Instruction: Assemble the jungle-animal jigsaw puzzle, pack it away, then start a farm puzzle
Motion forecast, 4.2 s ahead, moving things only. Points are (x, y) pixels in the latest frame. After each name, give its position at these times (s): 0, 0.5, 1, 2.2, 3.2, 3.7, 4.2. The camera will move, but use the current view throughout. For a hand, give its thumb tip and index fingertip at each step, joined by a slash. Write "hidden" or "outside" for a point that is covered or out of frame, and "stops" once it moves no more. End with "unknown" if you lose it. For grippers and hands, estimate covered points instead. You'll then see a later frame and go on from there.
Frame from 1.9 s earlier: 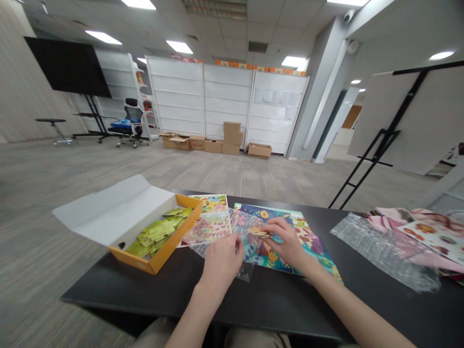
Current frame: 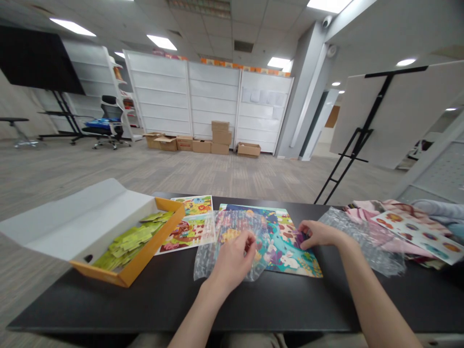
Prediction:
clear plastic bag: (232, 244) (241, 243) (238, 244) (239, 244) (239, 245) (235, 246) (233, 247)
purple-green puzzle edge pieces: (306, 246) (307, 241) (310, 247) (312, 245) (312, 236) (287, 221) (269, 232)
left hand: (253, 244)/(255, 248) (258, 245)/(259, 249) (252, 244)/(254, 248) (257, 250)/(258, 255) (256, 248)/(258, 252) (261, 245)/(257, 233) (260, 242)/(261, 243)
right hand: (303, 249)/(300, 235) (303, 241)/(305, 235) (306, 245)/(311, 249) (306, 251)/(306, 247) (308, 236)/(312, 229) (283, 222)/(289, 219) (269, 229)/(269, 226)

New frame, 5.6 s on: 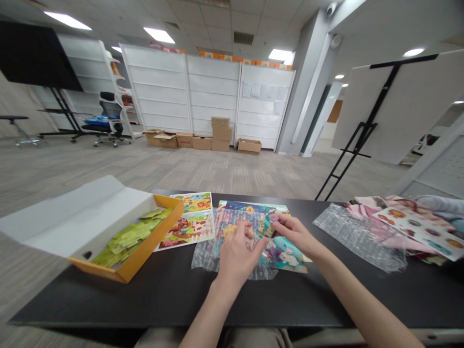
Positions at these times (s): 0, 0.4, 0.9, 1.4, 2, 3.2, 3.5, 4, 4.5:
clear plastic bag: (232, 244) (229, 238) (229, 233) (235, 239) stops
teal-white puzzle pieces: hidden hidden hidden (292, 251) (291, 248) (289, 239) (281, 228) (270, 239) (266, 241)
left hand: (264, 240)/(252, 227) (250, 241)/(253, 242) (255, 236)/(259, 235) (257, 249)/(258, 246) (267, 263)/(258, 248) (264, 261)/(256, 246) (255, 249)/(255, 247) (262, 244)/(262, 248) (263, 240)/(255, 233)
right hand: (272, 224)/(267, 223) (276, 223)/(269, 223) (258, 233)/(258, 241) (289, 234)/(292, 236) (293, 254)/(292, 237) (293, 246)/(296, 246) (281, 235)/(289, 239) (268, 227)/(275, 238) (270, 250)/(272, 252)

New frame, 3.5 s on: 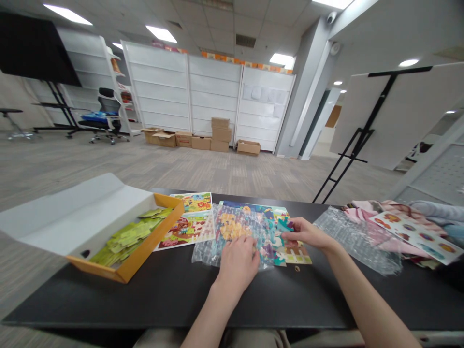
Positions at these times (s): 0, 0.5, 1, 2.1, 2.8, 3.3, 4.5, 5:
teal-white puzzle pieces: (281, 230) (270, 240) (267, 242) (259, 232) hidden hidden hidden hidden
teal rabbit puzzle pieces: hidden hidden hidden hidden (275, 246) (273, 247) (284, 236) (263, 233)
left hand: (256, 250)/(256, 248) (262, 245)/(262, 249) (264, 241)/(256, 234) (250, 233)/(251, 235) (250, 243)/(251, 244) (241, 239)/(241, 242) (249, 240)/(249, 237) (262, 236)/(257, 233)
right hand: (281, 236)/(289, 240) (268, 228)/(275, 240) (272, 251)/(273, 253) (262, 235)/(256, 235) (279, 225)/(284, 233) (276, 235)/(282, 243) (286, 233)/(282, 234) (269, 236)/(264, 231)

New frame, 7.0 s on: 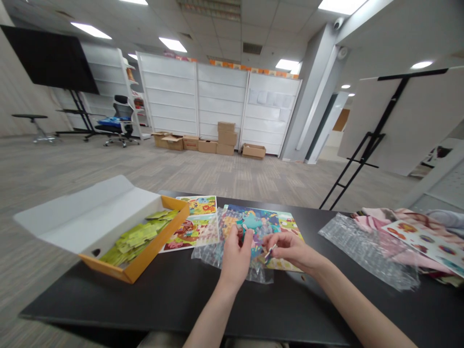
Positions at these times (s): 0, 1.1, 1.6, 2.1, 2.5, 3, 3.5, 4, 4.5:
clear plastic bag: (228, 246) (228, 246) (228, 246) (228, 246) (229, 236) (230, 235) (234, 235) (236, 244) (230, 243)
teal rabbit puzzle pieces: (255, 235) (266, 231) (265, 236) (278, 226) (270, 232) hidden hidden hidden hidden
left hand: (251, 230)/(249, 237) (266, 239)/(263, 241) (263, 242)/(260, 239) (261, 261)/(260, 236) (243, 234)/(245, 235) (256, 241)/(260, 240) (249, 238)/(252, 234) (262, 254)/(256, 249) (248, 259)/(246, 252)
right hand: (272, 255)/(271, 251) (275, 234)/(276, 233) (273, 235)/(272, 235) (278, 226)/(276, 223) (274, 235)/(272, 232) (263, 246)/(256, 244) (253, 258)/(238, 255) (287, 220)/(282, 217) (267, 218)/(268, 212)

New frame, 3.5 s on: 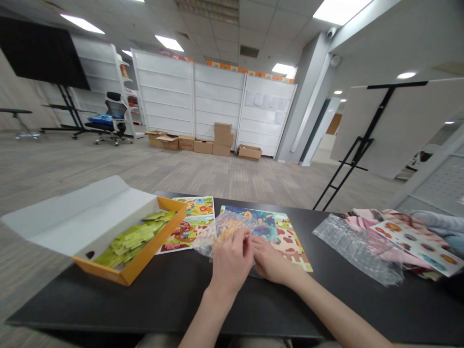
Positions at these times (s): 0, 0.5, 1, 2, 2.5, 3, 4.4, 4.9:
clear plastic bag: (232, 235) (234, 245) (228, 244) (226, 242) (232, 239) (224, 236) (231, 242) (230, 244)
assembled jungle puzzle: (255, 221) (255, 221) (255, 221) (259, 228) (260, 228) (263, 229) (265, 246) (265, 246)
dark blue-teal puzzle pieces: hidden hidden hidden (275, 231) (282, 232) (285, 231) (291, 239) (280, 227)
left hand: (247, 238)/(250, 234) (260, 254)/(253, 249) (246, 259)/(244, 252) (242, 255)/(238, 251) (238, 247)/(240, 252) (228, 241)/(229, 246) (234, 246)/(234, 250) (251, 247)/(246, 242)
right hand: (250, 258)/(235, 255) (283, 220)/(279, 217) (263, 219)/(264, 213) (270, 224)/(274, 218) (277, 225)/(280, 219) (281, 223)/(283, 220) (297, 233)/(292, 224) (285, 217)/(284, 210)

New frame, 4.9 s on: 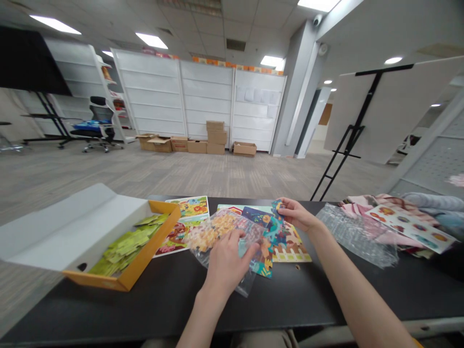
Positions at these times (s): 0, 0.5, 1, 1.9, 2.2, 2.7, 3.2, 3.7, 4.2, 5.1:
dark blue-teal puzzle pieces: (276, 220) (252, 222) (252, 223) (243, 220) (239, 229) (258, 208) (239, 233) hidden hidden hidden
left hand: (248, 244)/(243, 239) (247, 244)/(246, 242) (245, 238)/(243, 242) (236, 231)/(235, 232) (237, 228)/(241, 228) (241, 253)/(244, 254) (226, 227)/(228, 228) (233, 230)/(236, 230) (234, 229)/(235, 228) (235, 225)/(235, 224)
right hand: (281, 211)/(279, 204) (255, 217)/(256, 211) (253, 218)/(254, 212) (254, 210)/(254, 213) (241, 225)/(241, 220) (260, 208)/(261, 207) (242, 240)/(240, 242) (236, 249)/(228, 253) (276, 214)/(277, 212) (253, 242)/(248, 239)

